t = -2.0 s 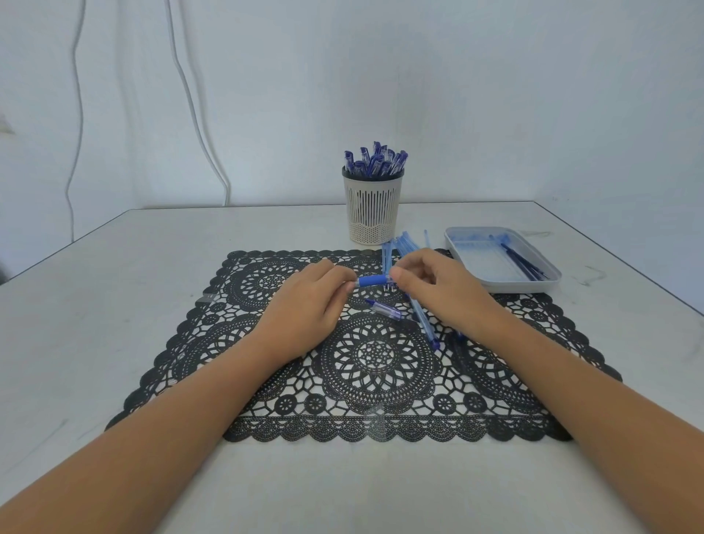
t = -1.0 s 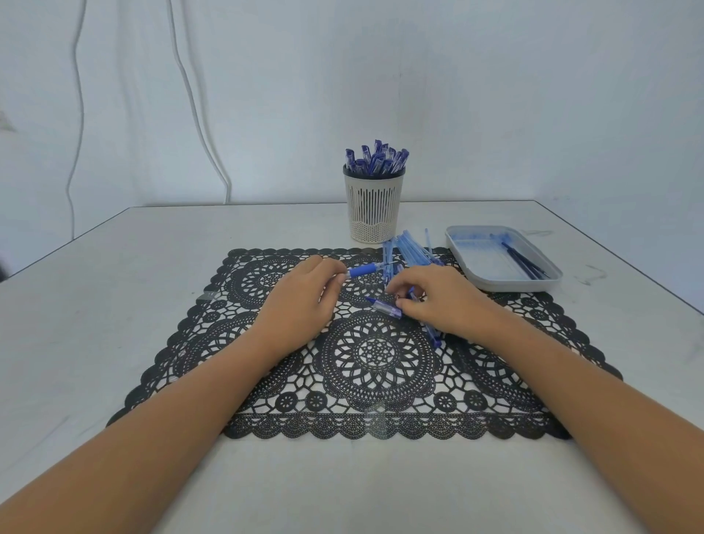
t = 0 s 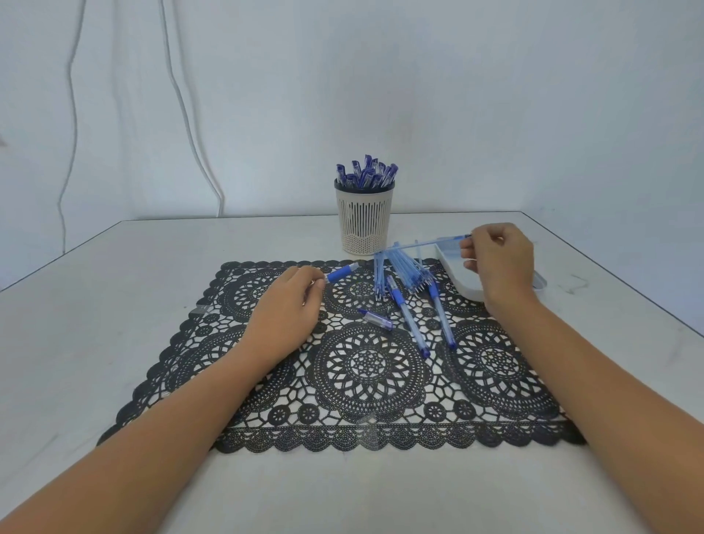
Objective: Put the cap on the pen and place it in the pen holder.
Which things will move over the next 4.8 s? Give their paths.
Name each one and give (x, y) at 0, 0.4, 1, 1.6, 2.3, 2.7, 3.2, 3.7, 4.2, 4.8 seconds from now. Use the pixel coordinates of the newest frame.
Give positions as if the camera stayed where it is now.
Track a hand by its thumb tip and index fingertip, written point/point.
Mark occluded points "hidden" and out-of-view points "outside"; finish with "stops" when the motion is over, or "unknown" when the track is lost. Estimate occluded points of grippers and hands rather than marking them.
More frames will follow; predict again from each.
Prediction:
blue-grip ballpoint pen: (326, 280) (327, 280) (329, 284) (329, 285) (330, 284) (329, 284) (328, 280) (329, 278) (333, 283) (344, 288)
empty pale blue refill: (426, 243) (411, 264) (411, 264) hidden hidden hidden hidden hidden hidden hidden
dark blue ink refill: (503, 268) (503, 268) (499, 260) (489, 265) (451, 236) (400, 262) (401, 266) (404, 260) (401, 269) (376, 281)
left hand: (321, 278)/(325, 274) (323, 279)/(326, 278) (326, 282)/(329, 280) (325, 283)/(328, 282) (325, 283)/(328, 282) (325, 281)/(329, 279) (325, 278)/(329, 278) (323, 278)/(329, 278) (328, 283)/(334, 279) (339, 289)/(344, 286)
right hand: (478, 233)/(472, 231) (418, 265)/(415, 260) (502, 259)/(500, 267) (481, 273)/(495, 281) (472, 251)/(469, 253) (435, 257)/(428, 263) (436, 259)/(431, 266) (441, 258)/(434, 263) (440, 259)/(434, 266) (398, 273)/(395, 273)

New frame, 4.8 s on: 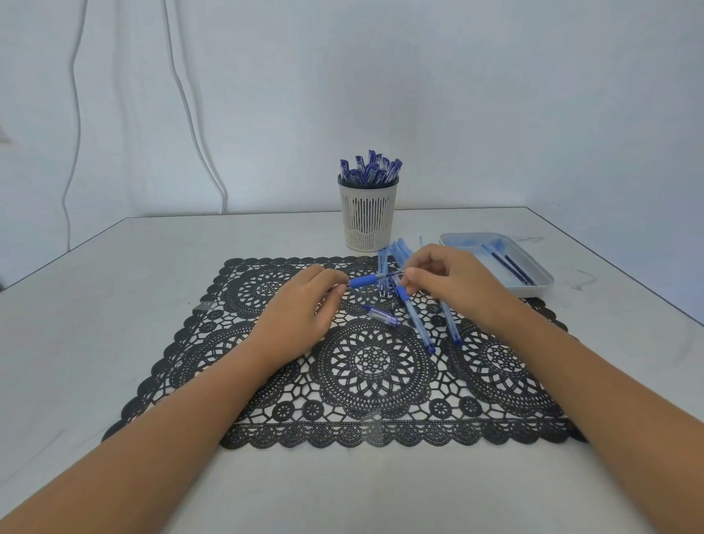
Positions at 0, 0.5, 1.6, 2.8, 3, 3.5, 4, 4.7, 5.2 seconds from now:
clear and blue pen cap: (382, 315) (382, 315) (382, 315) (382, 315) (382, 315) (382, 315) (382, 315) (410, 270) (392, 287)
small conical pen tip: hidden (393, 308) (392, 276) (389, 285) (392, 287) (390, 287) (385, 277) (381, 273) hidden
right hand: (402, 269)/(399, 269) (391, 306)/(380, 300) (389, 280)/(385, 271) (386, 276)/(387, 285) (391, 267)/(395, 296) (386, 280)/(390, 295) (379, 293)/(388, 301) (404, 265)/(393, 268) (384, 282)/(372, 287)

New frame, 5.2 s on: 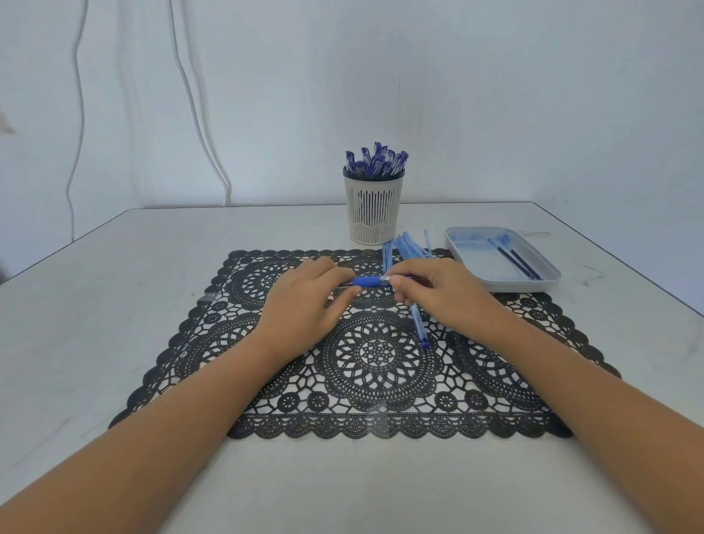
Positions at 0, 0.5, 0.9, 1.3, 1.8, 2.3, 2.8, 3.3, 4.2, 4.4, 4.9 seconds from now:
blue-grip ballpoint pen: (352, 283) (351, 282) (333, 264) (328, 137) (354, 138) (356, 185) (356, 185) (356, 185) hidden hidden hidden
clear and blue pen cap: (398, 280) (394, 278) (369, 243) (325, 90) (348, 103) (351, 157) stops
blue-grip ballpoint pen: (415, 310) (415, 310) (415, 310) (415, 310) (415, 310) (415, 310) (414, 300) (380, 292) (366, 292) (366, 292) (350, 282)
clear and blue pen cap: (403, 272) (403, 272) (403, 272) (403, 272) (403, 272) (403, 272) (404, 272) (359, 252) (398, 291) (400, 293) (411, 293)
left hand: (358, 285)/(352, 277) (360, 285)/(359, 273) (347, 258)/(346, 250) (329, 122)/(328, 124) (351, 127)/(345, 108) (344, 129)/(346, 127) (351, 275)/(355, 272) (379, 264)/(371, 295) (377, 293)/(368, 293) (376, 294)/(371, 291) (358, 283)/(361, 273)
right hand: (390, 275)/(378, 280) (384, 274)/(374, 279) (413, 276)/(408, 265) (415, 280)/(404, 271) (414, 277)/(402, 267) (415, 276)/(404, 276) (391, 299)/(422, 303) (368, 292)/(382, 305) (379, 294)/(385, 294) (380, 294)/(383, 296) (398, 292)/(387, 276)

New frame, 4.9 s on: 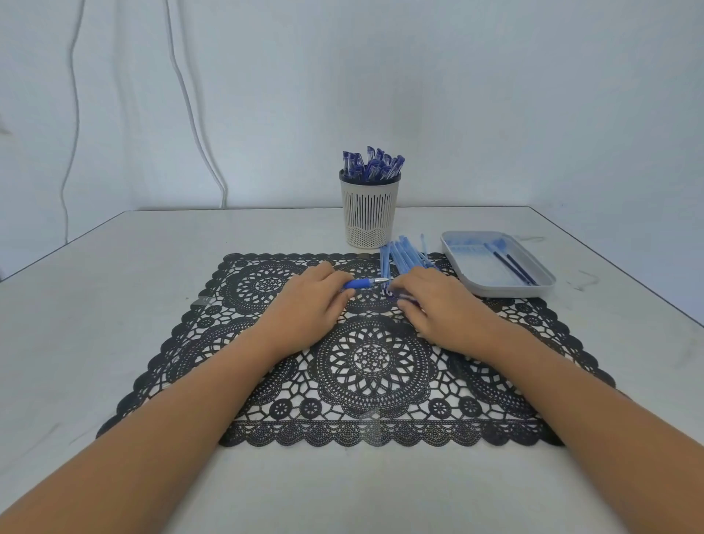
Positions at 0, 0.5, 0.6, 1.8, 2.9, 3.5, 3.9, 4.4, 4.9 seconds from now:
blue-grip ballpoint pen: (344, 286) (356, 288) (359, 289) (356, 292) (348, 289) (342, 284) (350, 290) (339, 282) (339, 282)
small conical pen tip: (381, 281) (389, 285) (389, 287) (392, 288) (405, 276) (394, 315) stops
empty pale blue refill: hidden hidden hidden hidden hidden hidden (384, 284) (426, 255) (415, 262)
left hand: (353, 288)/(356, 277) (362, 292)/(364, 284) (366, 292)/(367, 286) (366, 293)/(369, 286) (360, 286)/(362, 280) (355, 283)/(358, 274) (365, 291)/(366, 282) (352, 280)/(355, 273) (351, 280)/(352, 271)
right hand: (393, 297)/(382, 281) (387, 269)/(391, 296) (385, 272)/(388, 298) (379, 285)/(385, 284) (398, 276)/(399, 270) (390, 317)/(377, 304) (388, 276)/(385, 273) (475, 238)/(470, 235) (421, 263)/(416, 264)

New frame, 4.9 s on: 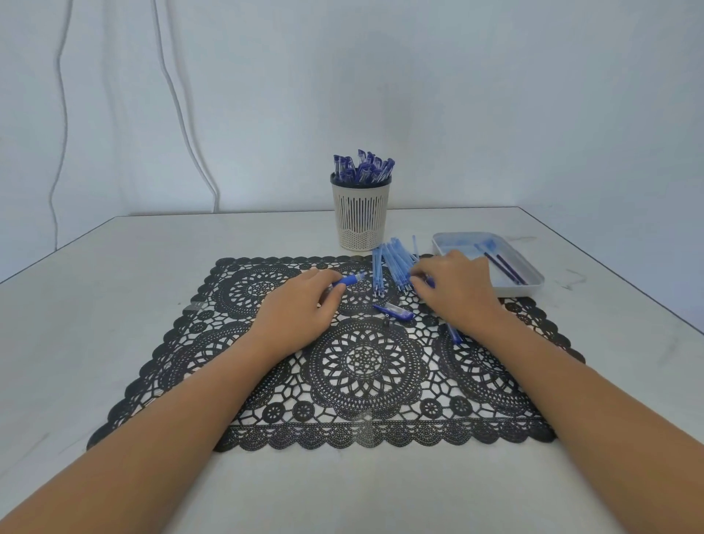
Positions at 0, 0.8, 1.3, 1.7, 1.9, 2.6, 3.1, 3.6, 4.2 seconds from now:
small conical pen tip: (386, 322) (386, 322) (386, 322) (386, 322) (386, 322) (386, 322) (386, 322) (385, 318) (388, 274)
dark blue ink refill: (497, 264) (495, 262) (486, 264) (412, 251) (395, 265) (375, 287) (369, 287) hidden hidden
left hand: (343, 282)/(344, 274) (344, 283)/(346, 274) (344, 284)/(346, 275) (342, 280)/(345, 274) (338, 277)/(344, 273) (355, 293)/(359, 282) (353, 292)/(360, 281) stops
right hand: (412, 265)/(408, 266) (509, 264)/(510, 275) (506, 274)/(497, 266) (445, 250)/(434, 250) (430, 259)/(418, 260) (401, 275)/(387, 275) (382, 280)/(370, 277) (382, 319)/(377, 315) (384, 278)/(383, 271)

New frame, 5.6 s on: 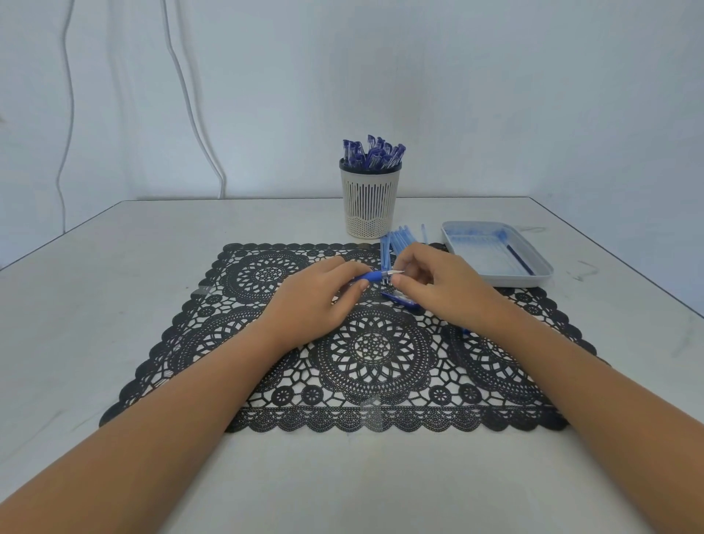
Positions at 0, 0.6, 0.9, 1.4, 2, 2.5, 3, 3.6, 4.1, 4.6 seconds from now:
blue-grip ballpoint pen: (354, 280) (356, 282) (356, 281) (346, 276) (346, 273) (357, 281) (355, 283) (319, 148) (366, 121) (360, 178)
clear and blue pen cap: (401, 298) (401, 298) (401, 298) (408, 282) (408, 267) (397, 276) (390, 279) (324, 99) (361, 83) (359, 156)
left hand: (365, 280)/(371, 269) (366, 282)/(372, 273) (366, 282)/(368, 272) (356, 278)/(361, 265) (357, 275)/(360, 263) (365, 280)/(368, 274) (369, 284)/(373, 276) (326, 121)/(326, 118) (362, 97)/(356, 71) (350, 135)/(353, 142)
right hand: (388, 272)/(390, 277) (387, 277)/(388, 279) (387, 272)/(387, 279) (400, 278)/(401, 275) (396, 265)/(394, 262) (385, 274)/(383, 275) (379, 279)/(376, 280) (382, 292)/(376, 275) (380, 291)/(373, 273) (385, 287)/(378, 278)

